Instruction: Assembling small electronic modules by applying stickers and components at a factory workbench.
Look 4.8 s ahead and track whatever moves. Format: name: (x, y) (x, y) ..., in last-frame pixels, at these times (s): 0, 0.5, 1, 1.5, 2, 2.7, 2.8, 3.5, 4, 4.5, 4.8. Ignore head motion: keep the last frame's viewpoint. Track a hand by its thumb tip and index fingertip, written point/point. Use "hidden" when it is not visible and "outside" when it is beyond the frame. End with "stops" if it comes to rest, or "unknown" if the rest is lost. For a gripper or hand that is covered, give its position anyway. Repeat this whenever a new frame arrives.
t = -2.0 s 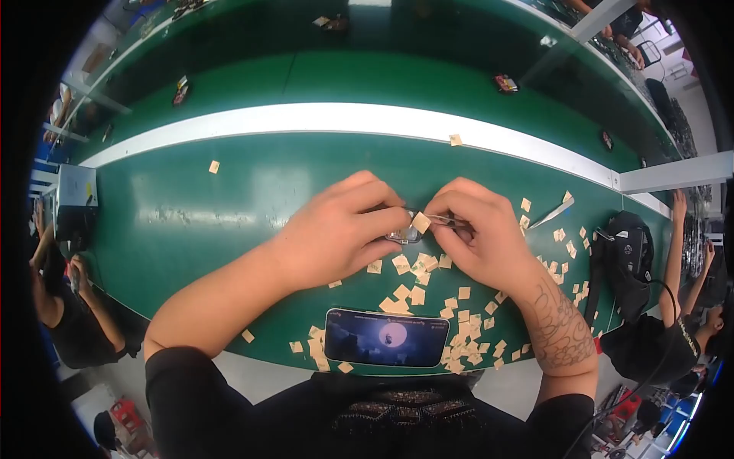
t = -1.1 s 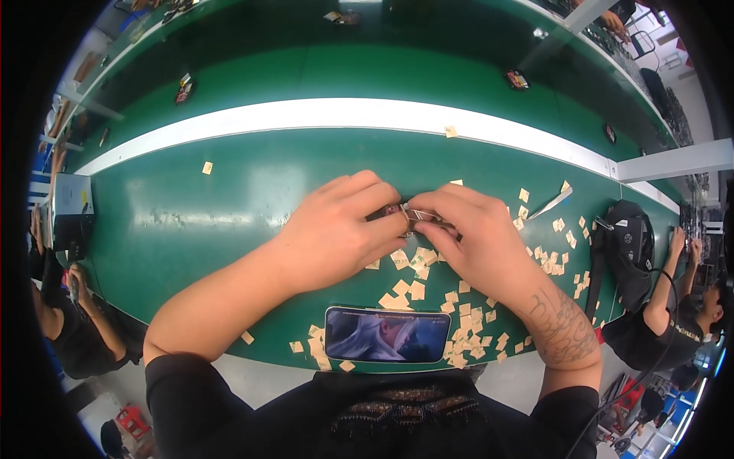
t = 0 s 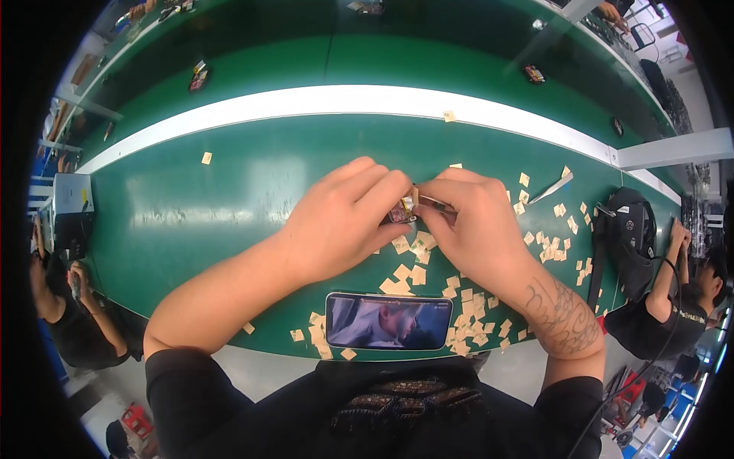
small black electronic module with battery: (401, 208) (400, 191) (395, 144) (511, 78) stops
small black electronic module with battery: (367, 7) (367, 7) (367, 7) (408, 15) (447, 82) (391, 160) (395, 167) (417, 195) (410, 187) stops
metal tweezers: (436, 204) (452, 186) (465, 166) (477, 148) hidden hidden hidden hidden (450, 181) (455, 180) (465, 185)
left hand: (401, 231)/(401, 194) (410, 215)/(415, 186) (408, 147)/(421, 125) (406, 25)/outside (436, 89)/(460, 73) (367, 180)/(414, 128) (375, 189)/(423, 134) (397, 213)/(436, 155) (397, 211)/(419, 157) (394, 215)/(411, 195) (394, 215)/(412, 196)
right hand: (423, 205)/(416, 195) (427, 197)/(423, 179) (439, 159)/(446, 135) (466, 148)/(462, 140) (471, 146)/(465, 139) (460, 167)/(444, 151) (447, 187)/(426, 166) (448, 207)/(443, 190) (439, 187)/(432, 161) (440, 188)/(430, 171) (442, 194)/(432, 174)

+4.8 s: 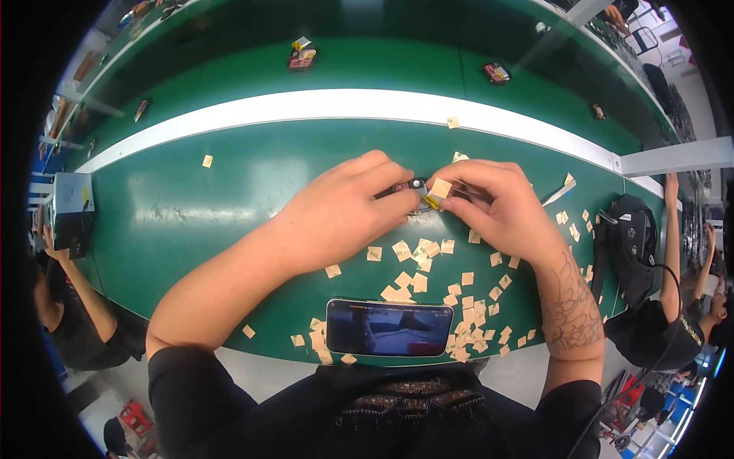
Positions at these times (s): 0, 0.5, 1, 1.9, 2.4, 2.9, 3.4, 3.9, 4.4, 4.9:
small black electronic module with battery: (415, 196) (413, 199) (419, 202) (448, 198) (484, 67) (511, 66) stops
small black electronic module with battery: (303, 57) (303, 57) (303, 57) (303, 57) (303, 57) (386, 57) (394, 75) (366, 184) (390, 188) (395, 204)
metal tweezers: (468, 192) (445, 198) (436, 194) (459, 176) hidden hidden hidden hidden (440, 200) (431, 210)
left hand: (396, 220)/(414, 202) (395, 219)/(407, 201) (392, 223)/(412, 191) (405, 199)/(416, 165) (452, 61)/(457, 47) (361, 78)/(380, 48) (357, 92)/(375, 63) (327, 215)/(338, 154) (381, 218)/(421, 155) (397, 232)/(437, 169)
right hand: (444, 200)/(434, 180) (434, 201)/(424, 181) (425, 204)/(420, 188) (428, 187)/(429, 167) (476, 146)/(472, 139) (441, 148)/(441, 153) (424, 149)/(429, 151) (424, 153)/(422, 138) (439, 203)/(427, 189) (454, 226)/(443, 206)

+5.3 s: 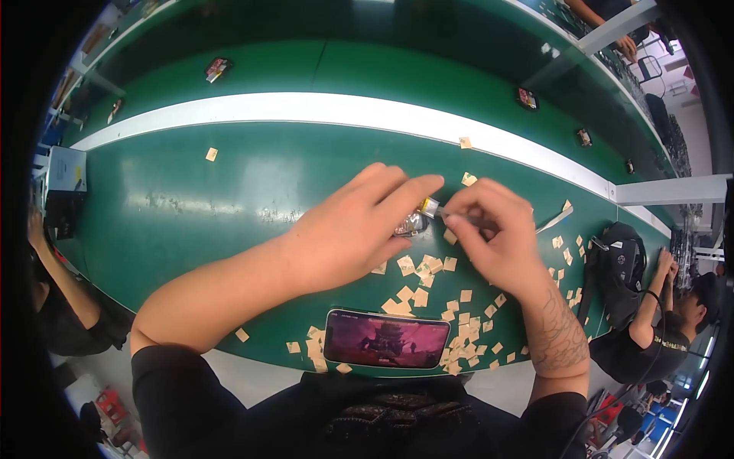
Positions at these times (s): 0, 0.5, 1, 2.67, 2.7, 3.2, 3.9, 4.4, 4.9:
small black electronic module with battery: (413, 221) (411, 224) (413, 225) (416, 216) (417, 217) (413, 225) (418, 228) (427, 230) (427, 223)
metal tweezers: (473, 219) (452, 249) (466, 232) (446, 231) (447, 232) (446, 234) (438, 226) (440, 224) (372, 315)
left hand: (399, 243)/(439, 184) (398, 246)/(424, 196) (392, 250)/(410, 227) (403, 240)/(417, 228) (404, 238)/(418, 226) (398, 240)/(415, 206) (401, 241)/(418, 205) stops
right hand: (450, 225)/(451, 211) (431, 239)/(427, 221) (446, 233)/(437, 215) (434, 229)/(429, 205) (434, 229)/(429, 204) (430, 231)/(426, 207) (429, 224)/(422, 210) (429, 222)/(427, 204) (376, 345)/(385, 302)

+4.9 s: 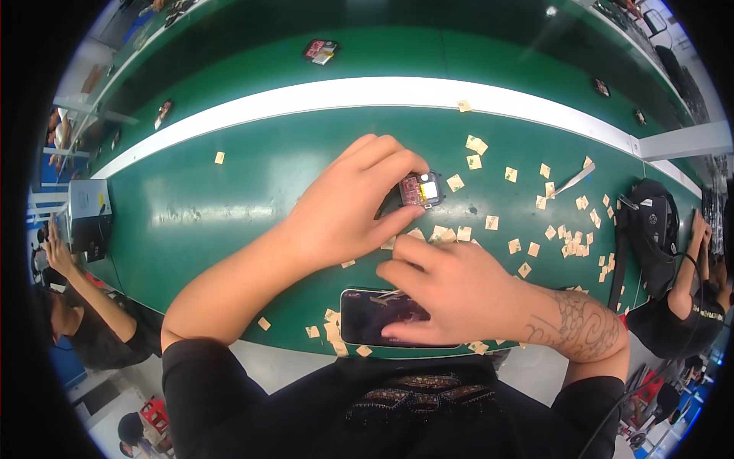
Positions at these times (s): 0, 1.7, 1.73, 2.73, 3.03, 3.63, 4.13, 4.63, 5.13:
small black electronic module with battery: (421, 189) (471, 97) (469, 76) (486, 41) stops
small black electronic module with battery: (321, 52) (321, 52) (321, 52) (392, 44) (402, 46) (419, 179) stops
metal tweezers: (390, 295) hidden hidden hidden hidden hidden hidden (467, 186) (457, 190)
left hand: (408, 208)/(420, 172) (428, 94)/(430, 81) (433, 77)/(433, 64) (385, 61)/(403, 33) (397, 57)/(410, 32) (399, 199)/(432, 155) (401, 203)/(432, 160) (403, 201)/(426, 159) (402, 203)/(420, 164)
right hand: (396, 326)/(401, 280) (471, 143)/(490, 110) (474, 141)/(490, 109) (479, 127)/(479, 127) (479, 133)/(481, 137) (459, 197)/(440, 182) (462, 205)/(450, 180) (454, 185)/(453, 174) (441, 207)/(437, 179)

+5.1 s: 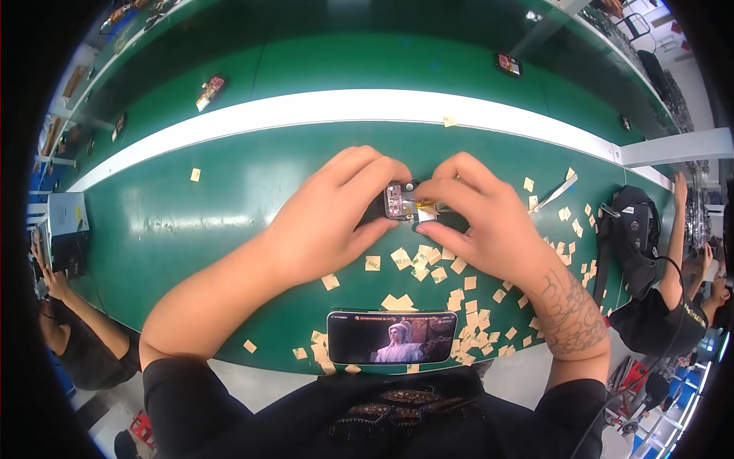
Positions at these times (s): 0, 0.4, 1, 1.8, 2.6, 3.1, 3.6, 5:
small black electronic module with battery: (401, 201) (404, 203) (399, 206) (402, 212) (430, 205) (383, 28) (400, 37) (400, 37)
small black electronic module with battery: (212, 90) (212, 90) (212, 90) (212, 90) (212, 90) (264, 72) (317, 61) (395, 207)
metal tweezers: (442, 207) (456, 202) (435, 202) (450, 205) hidden hidden hidden (428, 204)
left hand: (385, 220)/(404, 181) (382, 227)/(404, 204) (386, 224)/(408, 205) (394, 226)/(409, 189) (400, 208)/(409, 186) (369, 40)/(365, 23) (317, 67)/(322, 41) (392, 226)/(396, 183)
right hand: (425, 224)/(422, 196) (436, 205)/(432, 188) (430, 206)/(422, 187) (428, 207)/(421, 192) (428, 198)/(430, 178) (457, 153)/(459, 133) (449, 155)/(451, 155) (449, 218)/(433, 197)

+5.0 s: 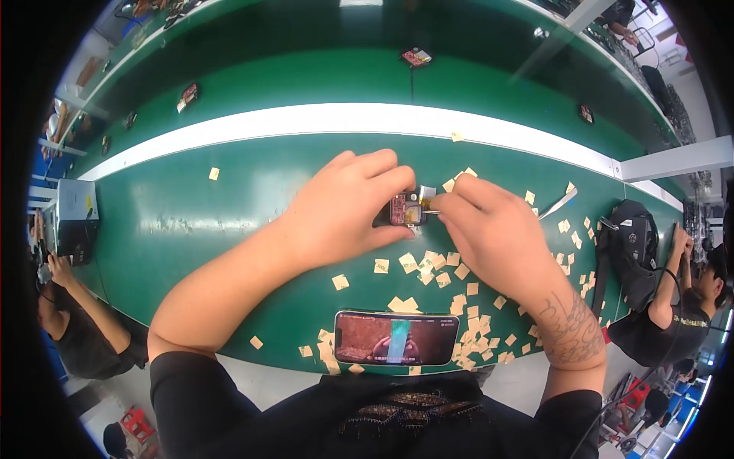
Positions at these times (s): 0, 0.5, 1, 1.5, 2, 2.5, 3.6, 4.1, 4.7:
small black electronic module with battery: (405, 209) (409, 208) (415, 215) (416, 214) (415, 214) (411, 216) (413, 217) (412, 216) (432, 191)
metal tweezers: (434, 211) (454, 206) (455, 202) (455, 204) (465, 202) (455, 206) (455, 213) (449, 205) (464, 190)
left hand: (399, 231)/(404, 190) (402, 231)/(402, 191) (390, 234)/(407, 207) (387, 234)/(407, 214) (390, 235)/(407, 216) (395, 226)/(411, 203) (402, 233)/(417, 192) (404, 231)/(413, 192) (398, 200)/(409, 179)
right hand: (453, 224)/(439, 205) (436, 213)/(436, 196) (433, 204)/(434, 186) (435, 215)/(434, 200) (445, 215)/(434, 193) (428, 214)/(425, 193) (433, 216)/(427, 199) (432, 206)/(428, 199) (434, 197)/(441, 176)

